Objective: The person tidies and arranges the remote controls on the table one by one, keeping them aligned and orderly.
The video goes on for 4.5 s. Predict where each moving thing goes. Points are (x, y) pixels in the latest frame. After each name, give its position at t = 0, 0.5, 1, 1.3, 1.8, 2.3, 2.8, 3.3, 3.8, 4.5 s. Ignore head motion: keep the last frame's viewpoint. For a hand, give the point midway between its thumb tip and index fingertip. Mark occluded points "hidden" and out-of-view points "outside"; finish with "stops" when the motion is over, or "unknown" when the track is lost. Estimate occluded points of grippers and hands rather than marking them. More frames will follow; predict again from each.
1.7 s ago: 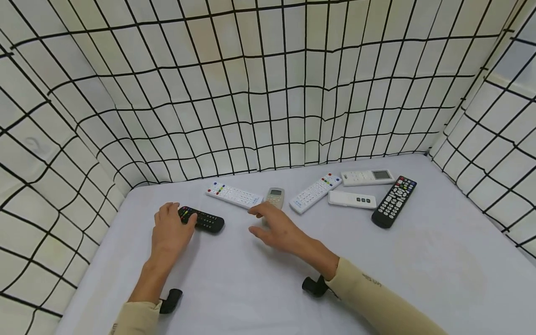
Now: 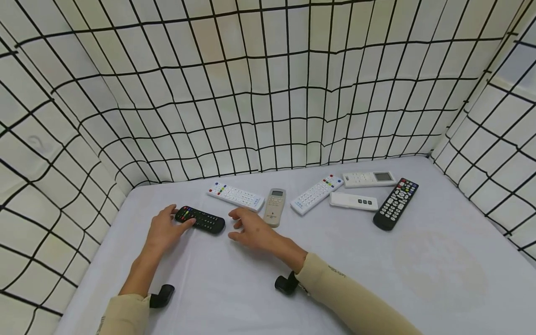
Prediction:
small black remote control: (200, 220) (200, 220) (200, 221) (201, 220) (201, 222) (201, 225) (198, 227) (192, 232) (189, 233) (187, 235)
right hand: (220, 225) (215, 225) (213, 225) (211, 227) (208, 231) (203, 235) (196, 238) (188, 243) (185, 244) (184, 247)

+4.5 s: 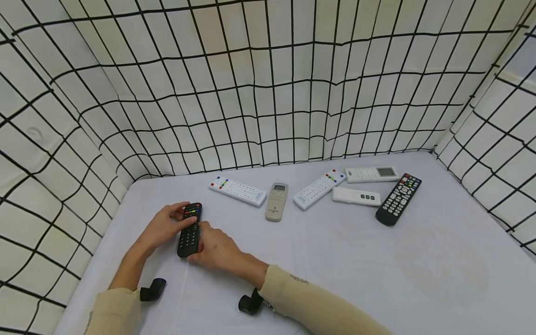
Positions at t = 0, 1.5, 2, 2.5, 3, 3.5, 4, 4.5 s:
left hand: (184, 210) (183, 209) (185, 196) (195, 193) (201, 192) (206, 190) (208, 189) (206, 185)
right hand: (186, 241) (187, 235) (208, 216) (227, 204) (242, 195) (253, 192) stops

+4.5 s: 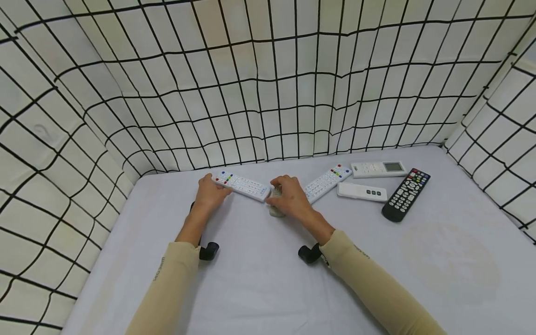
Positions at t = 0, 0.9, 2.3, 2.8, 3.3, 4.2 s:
white remote with colored buttons: (243, 186) (243, 186) (240, 192) (237, 197) (235, 203) (230, 215)
left hand: (210, 181) (211, 184) (212, 181) (212, 182) (214, 186) (216, 195)
right hand: (258, 191) (255, 190) (244, 205) (239, 211) (234, 218) (226, 230)

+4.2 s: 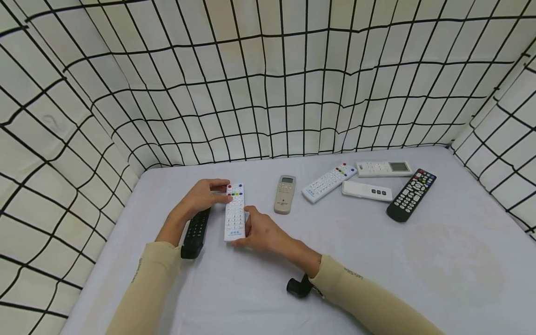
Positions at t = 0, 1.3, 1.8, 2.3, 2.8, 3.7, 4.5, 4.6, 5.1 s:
left hand: (221, 190) (218, 193) (219, 192) (218, 188) (231, 183) (255, 197) (268, 204) stops
right hand: (230, 225) (223, 231) (224, 229) (227, 221) (251, 198) (279, 179) (294, 171) stops

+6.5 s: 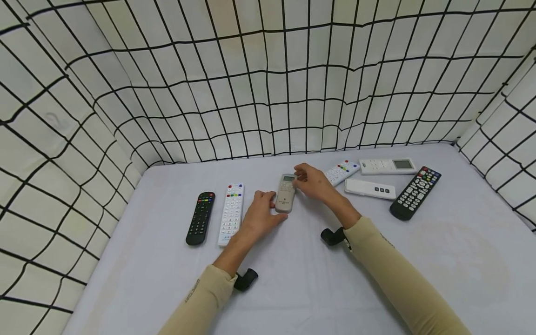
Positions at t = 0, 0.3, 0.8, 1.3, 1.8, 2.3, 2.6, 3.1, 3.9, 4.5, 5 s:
small beige remote with display: (286, 193) (286, 194) (288, 190) (287, 191) (282, 194) (278, 197) (274, 198) (270, 203) (265, 207) stops
left hand: (271, 204) (272, 204) (274, 201) (273, 202) (270, 204) (266, 207) (263, 210) (259, 213) (255, 216) stops
right hand: (284, 175) (285, 175) (286, 171) (283, 173) (278, 178) (273, 179) (269, 182) (266, 186) (261, 190) stops

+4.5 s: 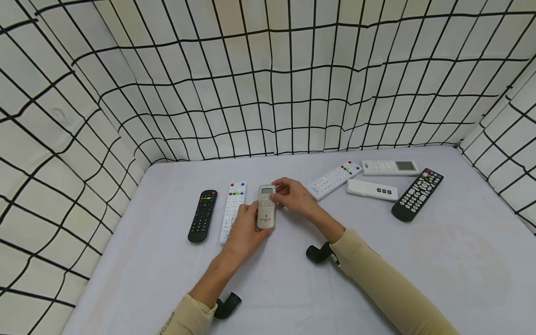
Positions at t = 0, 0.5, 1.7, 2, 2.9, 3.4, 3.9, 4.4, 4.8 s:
left hand: (255, 216) (256, 217) (257, 216) (258, 211) (278, 206) (286, 206) (292, 207) (297, 204) (298, 201)
right hand: (262, 191) (262, 192) (263, 192) (266, 188) (302, 171) (316, 168) (325, 165) (335, 164) (340, 164)

